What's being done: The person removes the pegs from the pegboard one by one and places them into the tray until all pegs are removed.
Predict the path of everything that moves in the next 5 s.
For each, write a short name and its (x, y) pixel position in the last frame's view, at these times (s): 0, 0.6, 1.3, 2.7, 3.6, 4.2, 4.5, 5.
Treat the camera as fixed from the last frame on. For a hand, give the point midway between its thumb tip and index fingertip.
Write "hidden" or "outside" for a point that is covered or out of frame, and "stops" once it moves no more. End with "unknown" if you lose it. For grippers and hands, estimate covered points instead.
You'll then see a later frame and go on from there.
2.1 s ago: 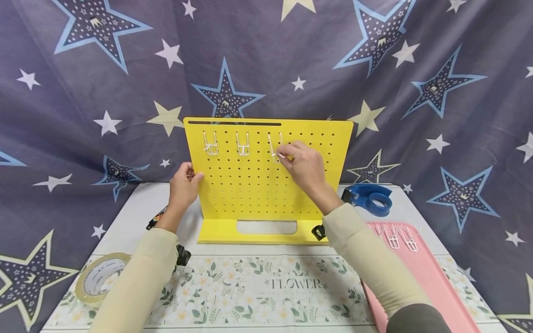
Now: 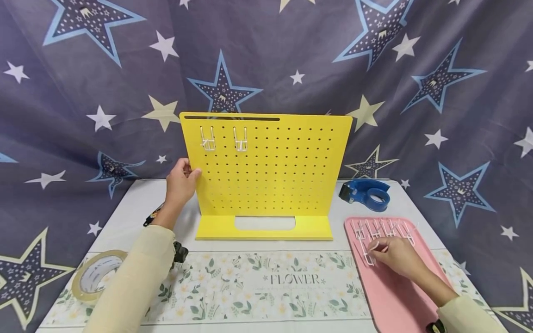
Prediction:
right hand: (361, 253) (361, 260) (371, 245) (301, 161) (248, 144) (236, 145) stops

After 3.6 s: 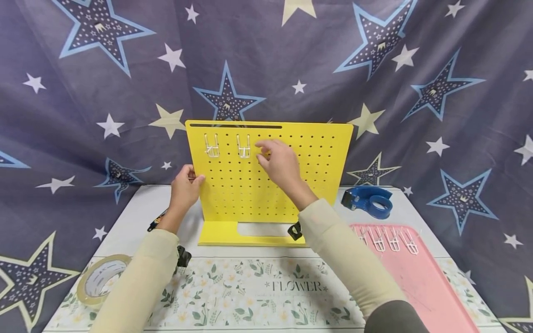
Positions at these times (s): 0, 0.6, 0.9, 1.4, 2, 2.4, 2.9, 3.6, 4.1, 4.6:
white pegboard hook: (243, 149) (243, 149) (243, 149) (243, 148) (265, 160) (284, 168) (317, 183) (382, 202) (394, 244) (388, 264)
right hand: (251, 150) (240, 151) (239, 151) (240, 148) (260, 159) (280, 169) (313, 184) (376, 202) (388, 243) (382, 264)

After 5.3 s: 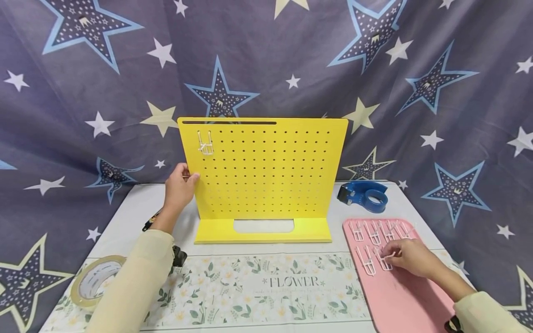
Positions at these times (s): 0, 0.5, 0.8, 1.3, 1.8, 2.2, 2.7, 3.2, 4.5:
right hand: (378, 258) (392, 233) (387, 211) (353, 185) (296, 168) (261, 158) (218, 151) (202, 145) (198, 142)

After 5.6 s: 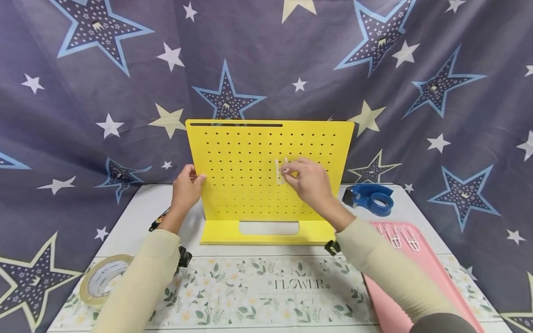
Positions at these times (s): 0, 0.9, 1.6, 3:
white pegboard hook: (281, 172) (361, 198) (401, 232) (404, 260)
right hand: (275, 173) (356, 199) (397, 228) (398, 258)

